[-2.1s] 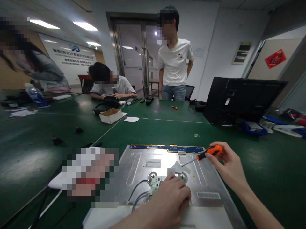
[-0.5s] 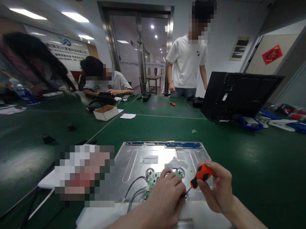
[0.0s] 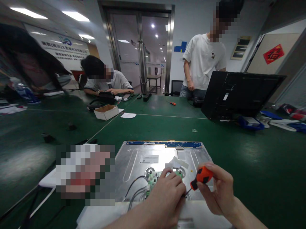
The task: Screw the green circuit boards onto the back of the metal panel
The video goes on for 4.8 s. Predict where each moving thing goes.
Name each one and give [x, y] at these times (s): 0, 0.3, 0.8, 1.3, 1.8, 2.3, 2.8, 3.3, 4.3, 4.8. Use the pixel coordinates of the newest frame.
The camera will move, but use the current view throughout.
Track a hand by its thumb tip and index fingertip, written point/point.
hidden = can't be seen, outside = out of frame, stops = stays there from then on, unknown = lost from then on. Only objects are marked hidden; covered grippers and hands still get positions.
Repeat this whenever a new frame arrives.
right hand: [201, 182]/[204, 167] [199, 184]/[203, 169] [198, 185]/[197, 168] [196, 184]/[197, 170] [197, 181]/[198, 170] [198, 182]/[198, 168] [199, 181]/[198, 169] [202, 184]/[202, 169] [201, 184]/[198, 170] [198, 182]/[195, 171]

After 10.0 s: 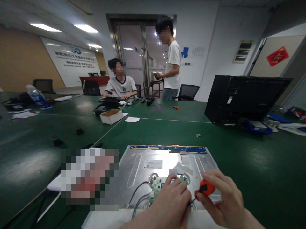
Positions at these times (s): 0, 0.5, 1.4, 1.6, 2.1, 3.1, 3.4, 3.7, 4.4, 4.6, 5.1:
right hand: [204, 189]/[202, 179] [205, 188]/[203, 180] [209, 190]/[200, 175] [204, 187]/[202, 178] [207, 187]/[202, 177] [209, 190]/[201, 174] [206, 190]/[199, 173] [201, 189]/[199, 176] stops

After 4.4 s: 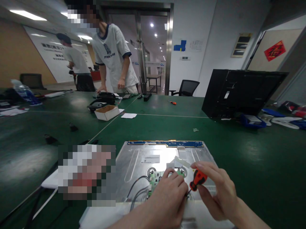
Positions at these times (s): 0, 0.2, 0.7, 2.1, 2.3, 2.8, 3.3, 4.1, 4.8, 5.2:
right hand: [203, 184]/[196, 170] [200, 181]/[197, 169] [201, 182]/[197, 171] [204, 183]/[196, 167] [199, 182]/[197, 171] [203, 181]/[197, 167] [200, 182]/[202, 172] [203, 182]/[197, 170] [203, 181]/[194, 171] [197, 182]/[205, 173]

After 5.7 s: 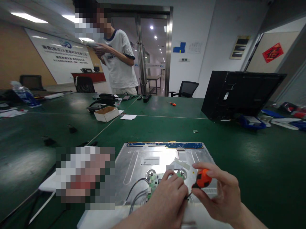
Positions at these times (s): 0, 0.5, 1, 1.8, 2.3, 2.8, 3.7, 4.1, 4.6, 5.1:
right hand: [200, 187]/[206, 175] [203, 186]/[199, 173] [203, 183]/[199, 173] [204, 183]/[197, 170] [201, 185]/[203, 173] [199, 186]/[208, 178] [199, 185]/[204, 173] [200, 184]/[204, 170] [202, 182]/[198, 168] [201, 185]/[201, 171]

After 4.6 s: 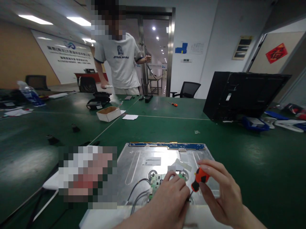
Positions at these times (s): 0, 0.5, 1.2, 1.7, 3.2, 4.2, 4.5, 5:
right hand: [205, 183]/[201, 169] [204, 187]/[204, 172] [207, 184]/[201, 172] [203, 186]/[206, 175] [205, 189]/[204, 175] [206, 188]/[205, 176] [202, 187]/[210, 175] [202, 188]/[209, 175]

